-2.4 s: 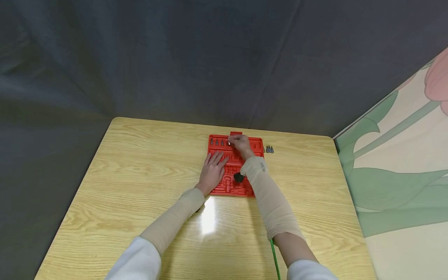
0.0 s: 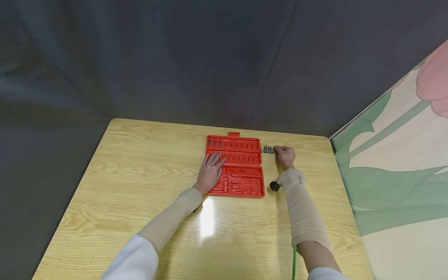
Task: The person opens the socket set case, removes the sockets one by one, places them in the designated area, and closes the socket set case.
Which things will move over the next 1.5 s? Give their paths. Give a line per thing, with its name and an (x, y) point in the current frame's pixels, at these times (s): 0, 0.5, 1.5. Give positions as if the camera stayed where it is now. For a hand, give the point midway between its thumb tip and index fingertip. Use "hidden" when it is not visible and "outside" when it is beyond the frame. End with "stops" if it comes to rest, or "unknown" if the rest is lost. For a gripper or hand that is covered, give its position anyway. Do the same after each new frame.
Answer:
right hand: (280, 147) (280, 146) (226, 141)

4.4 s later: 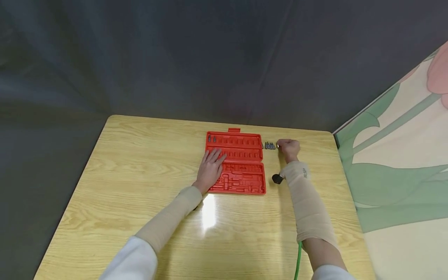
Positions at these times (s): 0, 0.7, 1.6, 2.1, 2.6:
right hand: (284, 141) (282, 143) (286, 143) (283, 137) (228, 135)

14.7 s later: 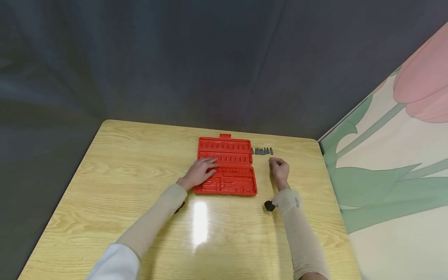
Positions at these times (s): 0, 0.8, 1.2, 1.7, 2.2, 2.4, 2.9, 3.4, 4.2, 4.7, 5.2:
red plastic socket set case: (226, 166) (225, 165) (219, 165) (218, 164) (219, 165) (218, 165) (222, 161) (222, 157) (222, 164) stops
left hand: (223, 167) (203, 151) (198, 151) (197, 150) (198, 147) (198, 145) (201, 142) (201, 141) (200, 156) (206, 164) (216, 167)
right hand: (276, 158) (256, 155) (251, 154) (248, 152) (252, 150) (251, 150) (255, 147) (256, 146) (252, 161) (243, 167) (232, 169)

